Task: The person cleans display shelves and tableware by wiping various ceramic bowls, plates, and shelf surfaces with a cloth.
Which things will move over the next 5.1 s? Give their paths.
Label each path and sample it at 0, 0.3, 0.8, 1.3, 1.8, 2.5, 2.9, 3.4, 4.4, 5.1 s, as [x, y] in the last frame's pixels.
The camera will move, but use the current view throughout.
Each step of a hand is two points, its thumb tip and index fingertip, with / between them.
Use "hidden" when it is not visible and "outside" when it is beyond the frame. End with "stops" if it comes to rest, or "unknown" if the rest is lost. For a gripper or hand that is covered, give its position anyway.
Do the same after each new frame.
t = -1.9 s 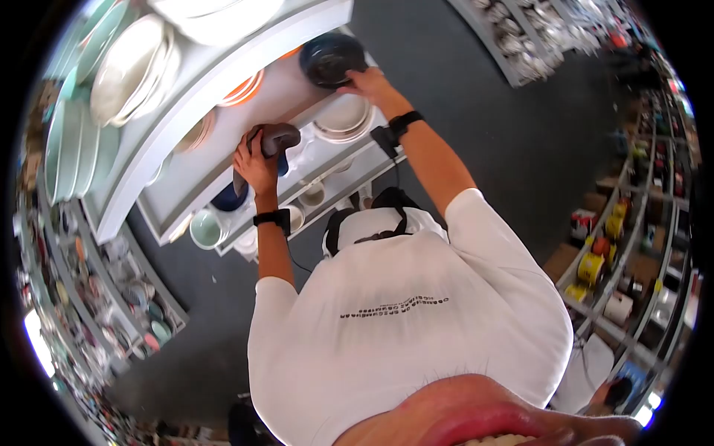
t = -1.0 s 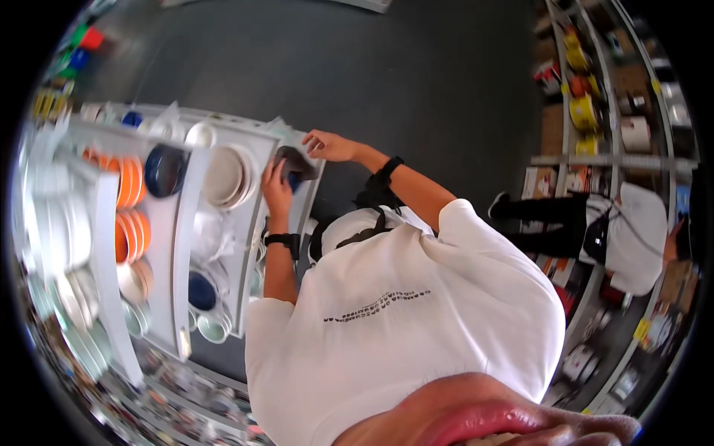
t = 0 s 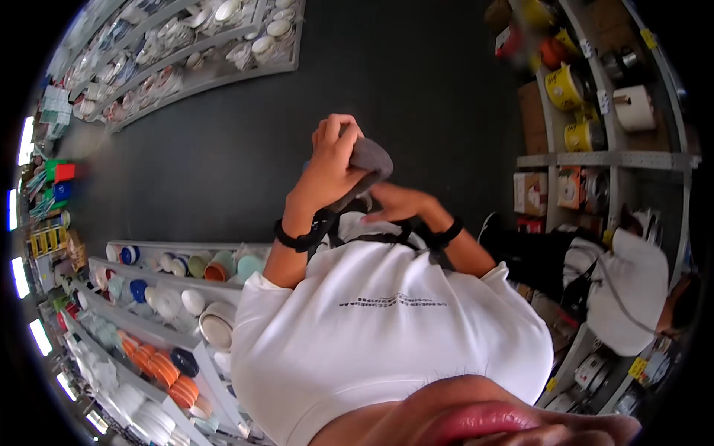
gray and blue cleaning cloth: [366, 163] [406, 68] outside outside outside outside [572, 5] outside outside outside
left hand: [363, 158]/[362, 139] [405, 81]/[415, 67] outside outside outside outside [569, 1]/[570, 3] outside [561, 3]/[569, 8] outside
right hand: [368, 215]/[354, 186] [400, 89]/[395, 78] outside outside outside outside [573, 3]/[571, 8] outside outside outside

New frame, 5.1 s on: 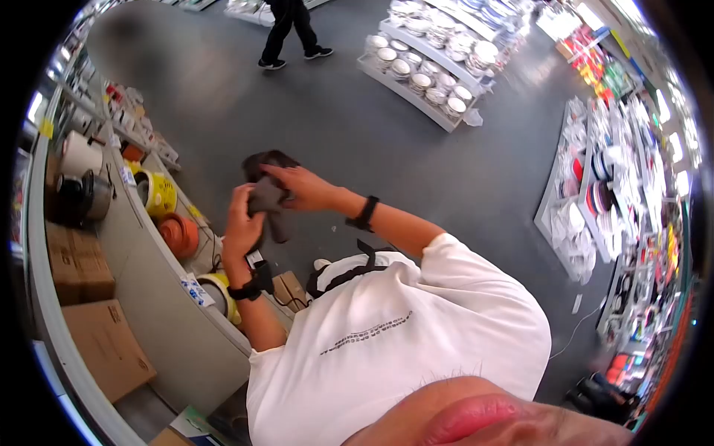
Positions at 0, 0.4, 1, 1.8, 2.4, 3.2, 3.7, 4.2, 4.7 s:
gray and blue cleaning cloth: [269, 187] [472, 223] [573, 247] [620, 256] [625, 216] [622, 163] [635, 152] [644, 149] [639, 142]
left hand: [258, 209]/[255, 189] [464, 205]/[452, 204] [577, 237]/[582, 231] [628, 261]/[635, 260] [626, 210]/[627, 208] [620, 153]/[621, 153] [628, 144]/[632, 147] [641, 103]/[641, 103] [631, 86]/[631, 86]
right hand: [285, 204]/[265, 169] [494, 218]/[490, 213] [569, 265]/[571, 258] [607, 262]/[610, 260] [622, 220]/[623, 216] [625, 176]/[626, 176] [635, 152]/[633, 151] [641, 149]/[646, 148] [639, 143]/[642, 143]

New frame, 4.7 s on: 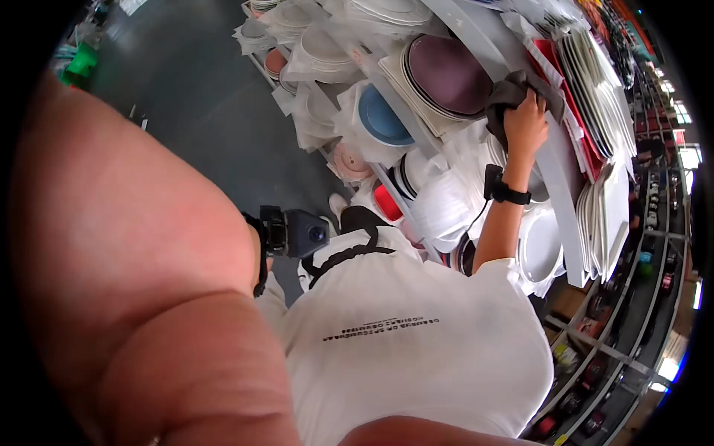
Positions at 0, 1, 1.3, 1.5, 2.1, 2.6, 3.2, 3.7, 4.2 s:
gray and blue cleaning cloth: [519, 100] [471, 40] [475, 37] [462, 23] [474, 42] [476, 34] [485, 32] [542, 125] [491, 29]
left hand: [223, 267]/[212, 269] outside outside outside outside outside [438, 32]/[460, 10] [517, 123]/[551, 117] [455, 30]/[484, 20]
right hand: [519, 106]/[530, 89] [466, 52]/[478, 30] [473, 39]/[488, 26] [460, 26]/[474, 12] [476, 44]/[489, 30] [475, 45]/[490, 30] [469, 52]/[494, 37] [525, 126]/[550, 119] [452, 41]/[487, 23]

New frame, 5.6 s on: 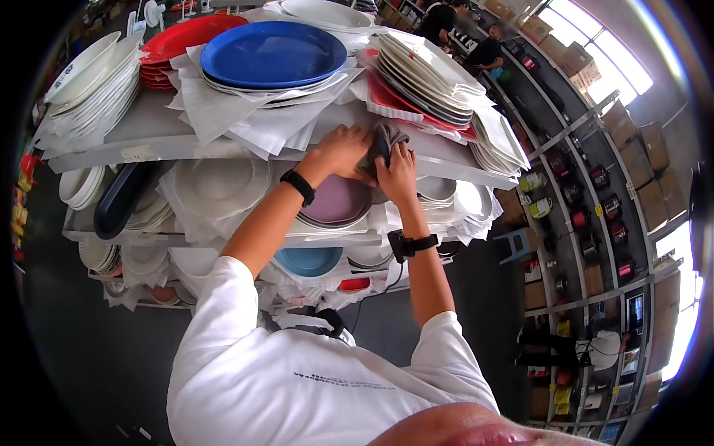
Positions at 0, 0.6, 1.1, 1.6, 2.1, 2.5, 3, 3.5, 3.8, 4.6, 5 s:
gray and blue cleaning cloth: [382, 148] [381, 153] [417, 154] [342, 168] [362, 159] [414, 165] [480, 166] [462, 163] [474, 168] [432, 154] [469, 159]
left hand: [374, 182]/[368, 137] [388, 160]/[377, 108] [383, 125]/[375, 119] [376, 123]/[372, 122] [347, 167]/[356, 133] [399, 168]/[400, 146] [465, 174]/[463, 157] [447, 169]/[448, 152] [473, 187]/[463, 167] [417, 163]/[425, 148] [464, 170]/[472, 161]
right hand: [381, 159]/[391, 148] [378, 165]/[387, 133] [415, 165]/[417, 129] [338, 163]/[348, 132] [415, 173]/[422, 154] [435, 166]/[440, 152] [468, 185]/[480, 164] [458, 182]/[469, 163] [470, 191]/[479, 177] [435, 180]/[440, 174] [467, 180]/[470, 177]

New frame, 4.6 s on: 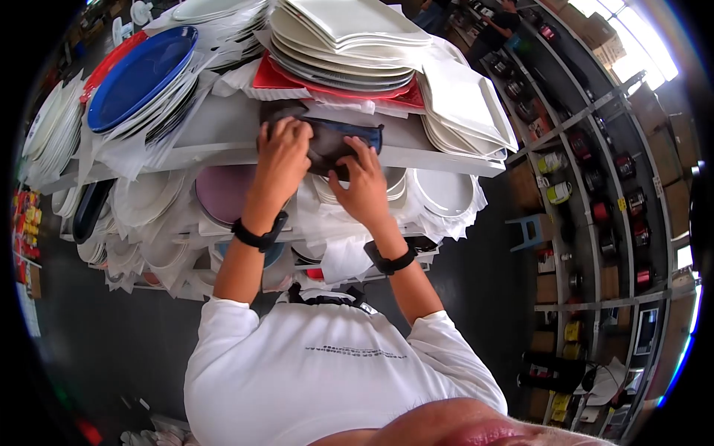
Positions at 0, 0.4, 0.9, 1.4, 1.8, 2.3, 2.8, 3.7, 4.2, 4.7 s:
gray and blue cleaning cloth: [327, 139] [403, 138] [290, 135] [224, 142] [362, 148] [421, 161] [349, 157] [374, 170] [406, 167] [478, 180]
left hand: [304, 155]/[309, 134] [393, 155]/[405, 141] [274, 165]/[281, 154] [210, 164]/[207, 153] [358, 167]/[351, 155] [421, 184]/[405, 177] [336, 164]/[318, 162] [363, 167]/[352, 162] [399, 168]/[378, 158] [474, 180]/[466, 175]
right hand: [335, 174]/[344, 164] [403, 168]/[406, 164] [317, 160]/[330, 153] [254, 188]/[250, 165] [375, 198]/[377, 170] [443, 211]/[448, 188] [434, 220]/[438, 186] [387, 213]/[402, 172] [423, 205]/[422, 194] [489, 208]/[485, 197]

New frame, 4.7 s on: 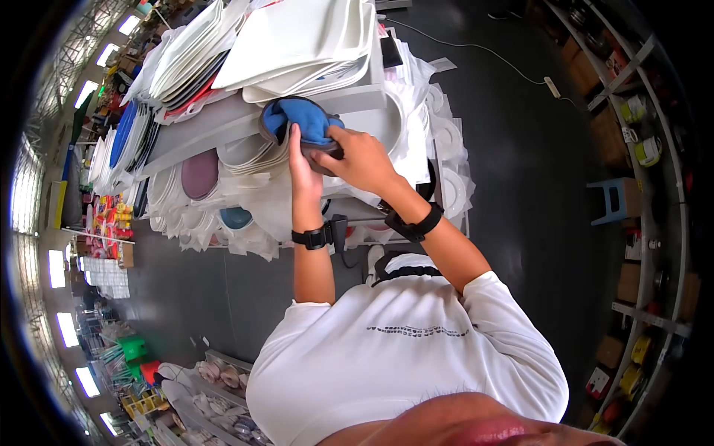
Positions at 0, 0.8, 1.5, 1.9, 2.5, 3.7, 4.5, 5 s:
gray and blue cleaning cloth: [301, 125] [414, 93] [395, 51] [400, 64] [404, 46] [400, 63] [381, 30] [383, 52]
left hand: [289, 128]/[310, 119] [379, 126]/[390, 115] [228, 91]/[221, 92] [223, 90]/[224, 88] [237, 84]/[221, 76] [241, 85]/[214, 76] [284, 101]/[271, 114] [398, 63]/[396, 73]
right hand: [316, 158]/[330, 143] [426, 88]/[438, 71] [384, 56]/[388, 42] [389, 70]/[395, 57] [390, 52]/[394, 39] [390, 71]/[395, 53] [373, 36]/[379, 19] [388, 66]/[381, 42]

